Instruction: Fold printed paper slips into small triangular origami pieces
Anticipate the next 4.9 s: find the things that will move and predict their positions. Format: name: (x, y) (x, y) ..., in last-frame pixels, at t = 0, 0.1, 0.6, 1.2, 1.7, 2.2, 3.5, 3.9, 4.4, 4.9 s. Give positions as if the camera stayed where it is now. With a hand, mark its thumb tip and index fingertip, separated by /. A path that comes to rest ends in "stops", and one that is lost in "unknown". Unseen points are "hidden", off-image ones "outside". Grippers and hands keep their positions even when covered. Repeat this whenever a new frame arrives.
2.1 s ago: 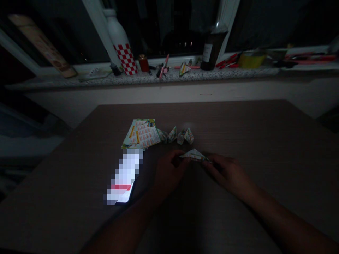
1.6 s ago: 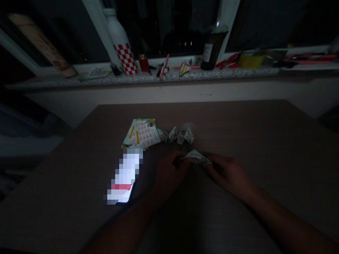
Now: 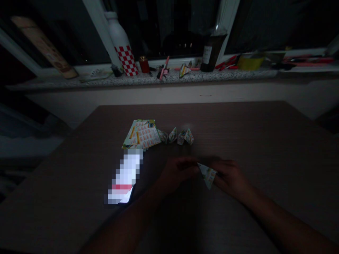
folded printed paper slip: (208, 175) (209, 178) (211, 181) (212, 179) (197, 155) (197, 150) (197, 169) (205, 166) (206, 166) (207, 169)
left hand: (200, 170)/(200, 164) (203, 174)/(203, 169) (204, 181)/(205, 176) (204, 182)/(205, 182) (193, 158)/(195, 161) (199, 160)/(201, 163) (193, 175)/(198, 169) (199, 176)/(195, 160) (195, 166)/(196, 162) (195, 168)/(196, 168)
right hand: (208, 172)/(208, 178) (207, 174)/(208, 180) (201, 180)/(213, 186) (201, 187)/(211, 189) (212, 162)/(204, 157) (200, 159)/(200, 160) (193, 178)/(192, 152) (198, 173)/(195, 157) (199, 175)/(197, 167) (199, 174)/(200, 173)

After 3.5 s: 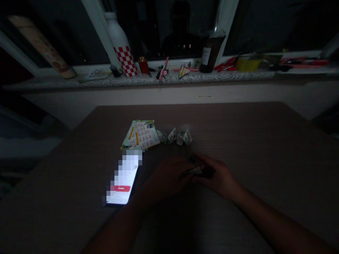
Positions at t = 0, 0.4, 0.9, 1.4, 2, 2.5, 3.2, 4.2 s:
folded printed paper slip: (197, 170) (204, 167) (205, 167) (206, 169) (206, 168) (200, 175) (203, 179) (204, 169)
left hand: (192, 176)/(197, 169) (198, 177)/(194, 160) (194, 166)/(195, 163) (194, 169)/(195, 169) (199, 176)/(197, 166) (197, 176)/(195, 158) (197, 179)/(194, 183) (196, 176)/(197, 172)
right hand: (192, 179)/(191, 153) (197, 174)/(194, 158) (198, 176)/(196, 167) (198, 175)/(199, 173) (201, 175)/(198, 170) (205, 172)/(203, 166) (209, 180)/(209, 182) (209, 172)/(211, 173)

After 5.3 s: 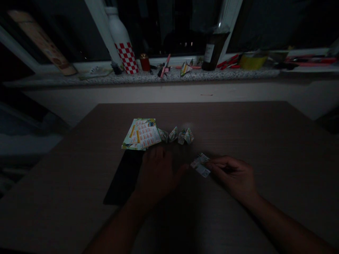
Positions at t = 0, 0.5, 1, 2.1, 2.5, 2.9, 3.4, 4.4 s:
folded printed paper slip: (201, 165) (201, 166) (201, 170) (200, 179) (198, 176) (198, 172) (199, 173) (199, 180)
left hand: (188, 165)/(172, 160) (183, 166)/(166, 159) (194, 167)/(194, 159) (200, 172)/(199, 173) (198, 169)/(195, 172) (196, 167)/(194, 170) (197, 169)/(196, 171) (199, 171)/(200, 173)
right hand: (207, 165)/(209, 165) (206, 165)/(208, 165) (205, 169)/(206, 169) (206, 176)/(209, 178) (205, 174)/(204, 166) (202, 173)/(201, 171) (202, 171)/(203, 172) (205, 175)/(204, 176)

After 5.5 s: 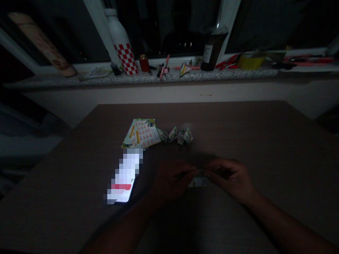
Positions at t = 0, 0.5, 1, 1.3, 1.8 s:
left hand: (197, 172)/(198, 173) (191, 170)/(193, 168) (196, 178)/(197, 178) (200, 182)/(202, 183) (202, 182)/(203, 186)
right hand: (205, 172)/(205, 171) (210, 170)/(210, 170) (207, 179)/(207, 177) (205, 183)/(206, 183) (205, 183)/(207, 185)

